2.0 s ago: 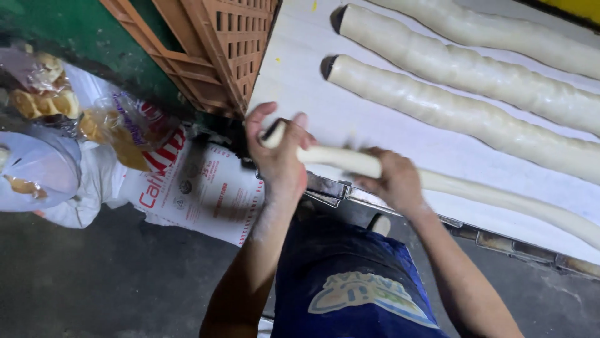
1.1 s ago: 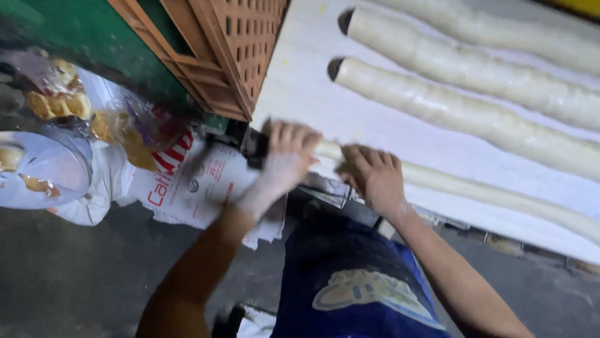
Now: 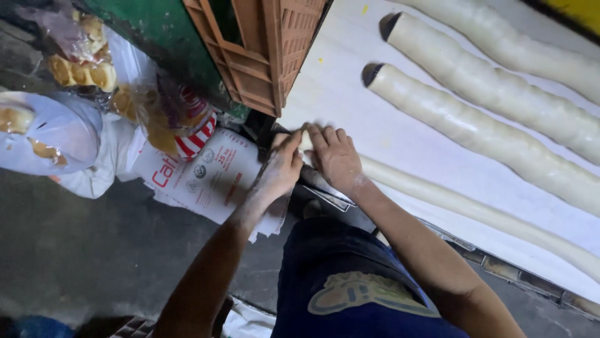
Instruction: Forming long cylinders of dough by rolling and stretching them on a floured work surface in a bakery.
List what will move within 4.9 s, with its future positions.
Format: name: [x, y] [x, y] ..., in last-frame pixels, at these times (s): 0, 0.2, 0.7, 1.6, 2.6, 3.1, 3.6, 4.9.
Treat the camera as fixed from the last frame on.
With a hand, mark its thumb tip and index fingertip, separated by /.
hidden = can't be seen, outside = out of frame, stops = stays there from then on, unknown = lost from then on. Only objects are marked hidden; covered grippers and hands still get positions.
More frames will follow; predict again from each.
long thin dough rope: [436, 195] [441, 195] [472, 198] [545, 235] [512, 235] [556, 262] outside outside
left hand: [300, 155]/[303, 127] [309, 155]/[323, 123] [344, 165]/[360, 142] [409, 205]/[423, 183] [474, 215]/[477, 203] [505, 249]/[524, 230] [551, 272]/[571, 258] outside
right hand: [309, 157]/[312, 125] [334, 169]/[340, 133] [381, 189]/[386, 160] [468, 233]/[482, 204] [524, 254]/[536, 232] [575, 309]/[591, 261] outside outside

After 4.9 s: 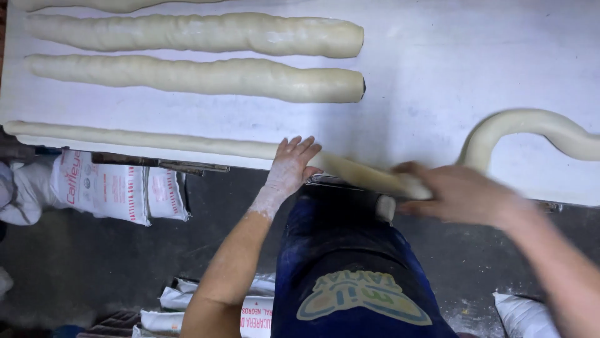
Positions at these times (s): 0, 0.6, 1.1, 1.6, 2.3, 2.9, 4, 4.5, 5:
long thin dough rope: [361, 175] [361, 163] [414, 173] [489, 185] [496, 184] outside outside outside outside
left hand: [318, 173]/[320, 147] [347, 172]/[344, 151] [383, 177]/[388, 157] [428, 186]/[428, 159] [441, 175]/[443, 155] [525, 200]/[532, 168] [551, 197]/[550, 181] [552, 202]/[553, 178] [563, 197]/[567, 177]
right hand: [395, 201]/[399, 176] [369, 177]/[375, 152] [431, 173]/[445, 144] outside [512, 207]/[522, 169] [565, 202]/[565, 177] outside outside outside

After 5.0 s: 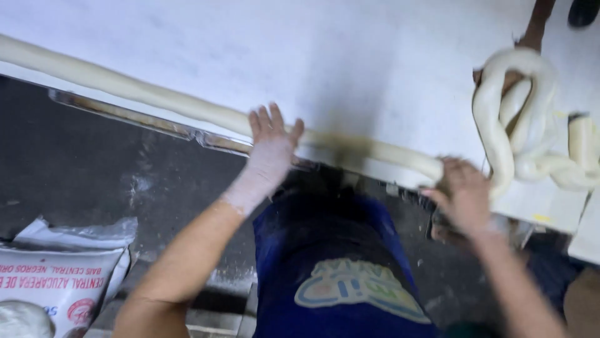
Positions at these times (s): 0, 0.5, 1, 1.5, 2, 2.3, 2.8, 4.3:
long thin dough rope: [375, 151] [437, 179] [488, 198] [485, 198] [485, 202] [511, 207] [511, 206] [510, 192]
left hand: [296, 145]/[300, 125] [330, 154]/[332, 135] [377, 174]/[388, 154] [420, 190]/[429, 169] [443, 187]/[450, 176] [446, 195]/[454, 175] [448, 197]/[455, 177] [387, 108]/[375, 93]
right hand: [420, 193]/[437, 158] [369, 173]/[371, 146] [428, 195]/[435, 169] [470, 208]/[485, 186] [488, 180]/[513, 172] [528, 194]/[545, 180] [482, 210]/[500, 195] [502, 195]/[528, 187]

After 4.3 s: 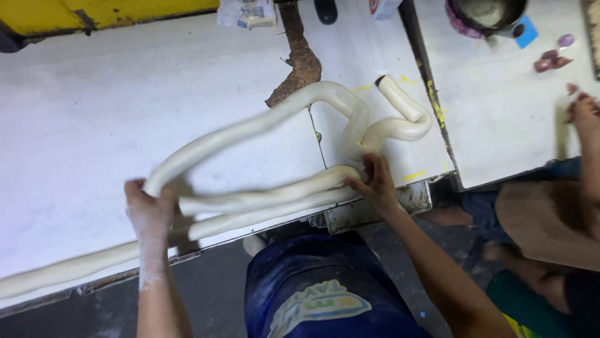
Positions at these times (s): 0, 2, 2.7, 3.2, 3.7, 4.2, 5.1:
long thin dough rope: [337, 178] [163, 256] outside outside outside outside outside
left hand: [172, 185]/[155, 180] [139, 274]/[138, 252] outside outside outside outside outside

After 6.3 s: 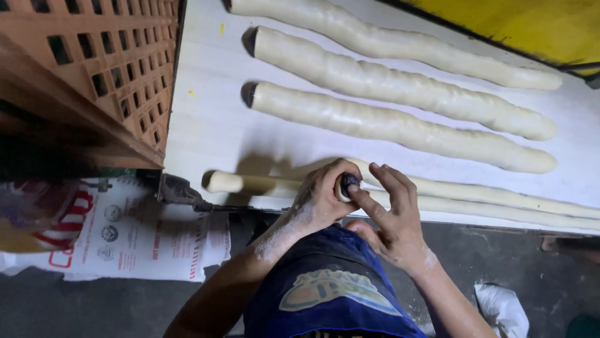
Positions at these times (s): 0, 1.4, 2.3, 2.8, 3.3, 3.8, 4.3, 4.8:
long thin dough rope: [427, 197] [464, 215] [478, 210] [414, 191] [377, 191] [346, 190] [388, 192] [413, 197]
left hand: [360, 199]/[360, 173] [399, 231]/[409, 174] [372, 186]/[356, 131] [314, 138]/[275, 116] [257, 164]/[247, 133] [222, 166]/[217, 145] [290, 174]/[289, 160] [333, 180]/[333, 163]
right hand: [349, 229]/[352, 189] [408, 259]/[385, 216] [350, 217]/[350, 201] [326, 201]/[329, 157] [270, 192]/[266, 148] [251, 182]/[244, 159] [312, 182]/[313, 163] [404, 175]/[393, 178]

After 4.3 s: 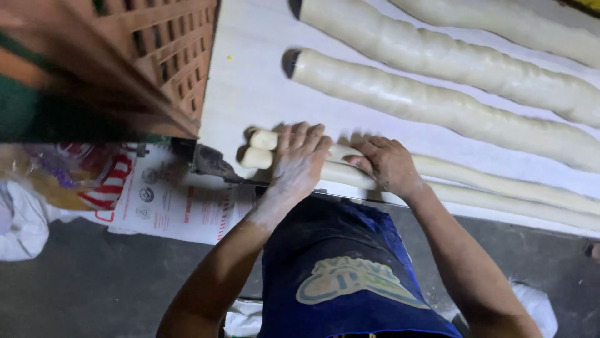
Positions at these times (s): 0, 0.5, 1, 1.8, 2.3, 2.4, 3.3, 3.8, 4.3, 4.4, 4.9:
long thin dough rope: [436, 178] [461, 186] [471, 192] [500, 197] [511, 202] [514, 195] [570, 213] [587, 211] outside outside outside
left hand: [328, 150]/[328, 135] [374, 160]/[375, 141] [375, 166]/[376, 150] [471, 183]/[469, 165] [497, 192]/[498, 173] [505, 194]/[505, 176] [558, 207]/[554, 186] [589, 210]/[584, 193] outside outside outside
right hand: [350, 160]/[352, 140] [456, 162]/[439, 163] [392, 176]/[388, 153] [523, 195]/[527, 179] [533, 206]/[530, 186] [530, 201]/[532, 183] [593, 215]/[588, 199] [586, 216]/[587, 197] outside outside outside

